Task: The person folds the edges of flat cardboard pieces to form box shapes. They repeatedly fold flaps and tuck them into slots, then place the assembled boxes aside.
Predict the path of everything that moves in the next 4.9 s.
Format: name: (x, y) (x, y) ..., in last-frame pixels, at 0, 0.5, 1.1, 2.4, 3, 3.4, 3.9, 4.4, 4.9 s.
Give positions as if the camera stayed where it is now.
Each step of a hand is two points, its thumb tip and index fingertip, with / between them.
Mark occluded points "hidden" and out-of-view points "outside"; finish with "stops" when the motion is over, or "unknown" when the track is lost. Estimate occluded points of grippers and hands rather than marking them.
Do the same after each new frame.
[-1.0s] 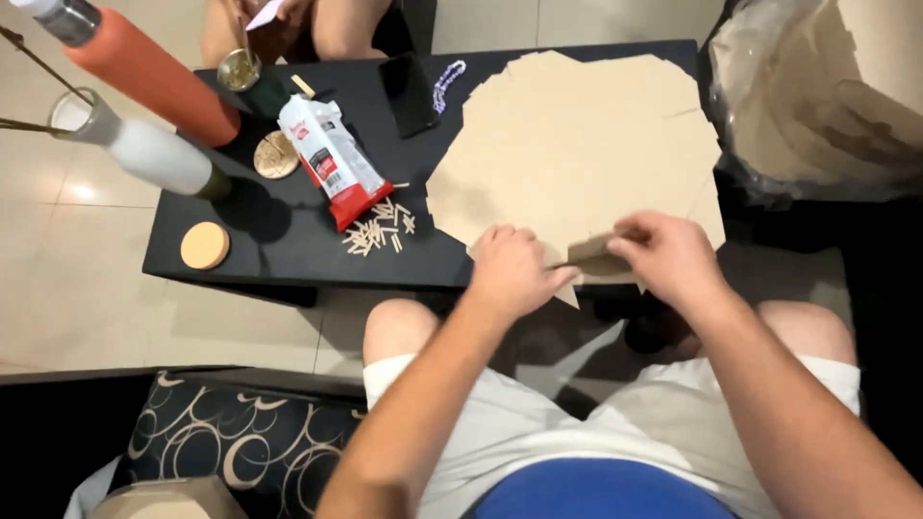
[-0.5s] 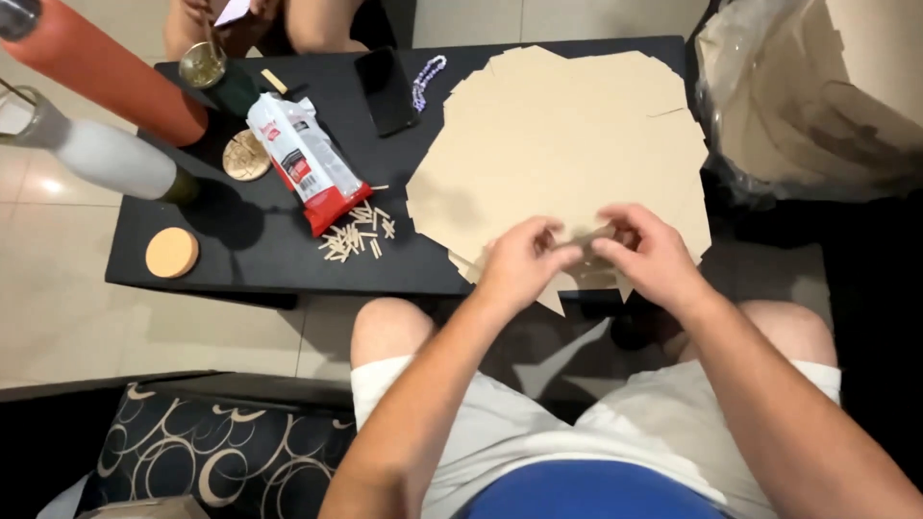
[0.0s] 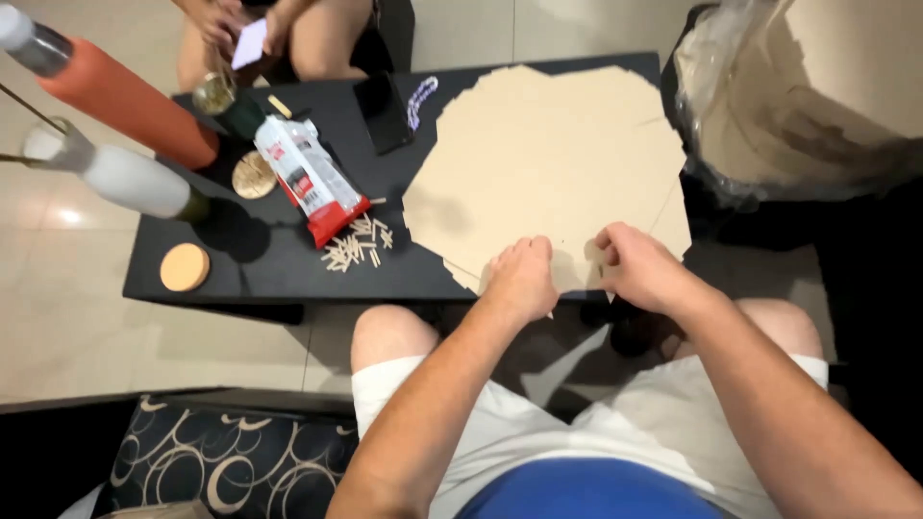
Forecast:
flat die-cut cardboard box blank: (548, 180) (581, 180) (556, 169) (573, 176) (554, 178) (558, 174) (566, 168) (561, 173) (560, 173)
left hand: (554, 290)/(546, 261) (549, 281)/(547, 279) (541, 261)/(508, 238) (534, 270)/(532, 267) (533, 268)/(500, 241) (547, 286)/(530, 272) (560, 276)/(564, 275) (513, 296)/(520, 273) (523, 266)/(485, 231)
right hand: (606, 283)/(604, 244) (658, 241)/(636, 240) (606, 260)/(628, 237) (633, 270)/(616, 255) (569, 268)/(600, 225) (569, 282)/(591, 278) (632, 291)/(628, 228) (566, 284)/(554, 276) (625, 258)/(640, 233)

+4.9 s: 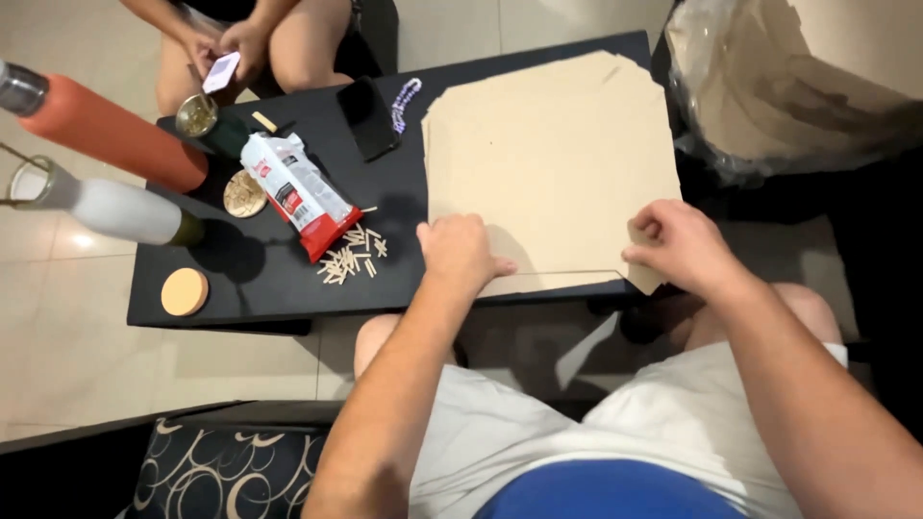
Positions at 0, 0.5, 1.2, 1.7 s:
flat die-cut cardboard box blank: (551, 173) (549, 163) (526, 190) (521, 175)
left hand: (519, 272)/(478, 239) (594, 258)/(589, 253) (529, 282)/(495, 269) (526, 263)/(521, 277)
right hand: (624, 256)/(638, 229) (641, 287)/(634, 210) (552, 263)/(568, 237) (561, 261)/(572, 267)

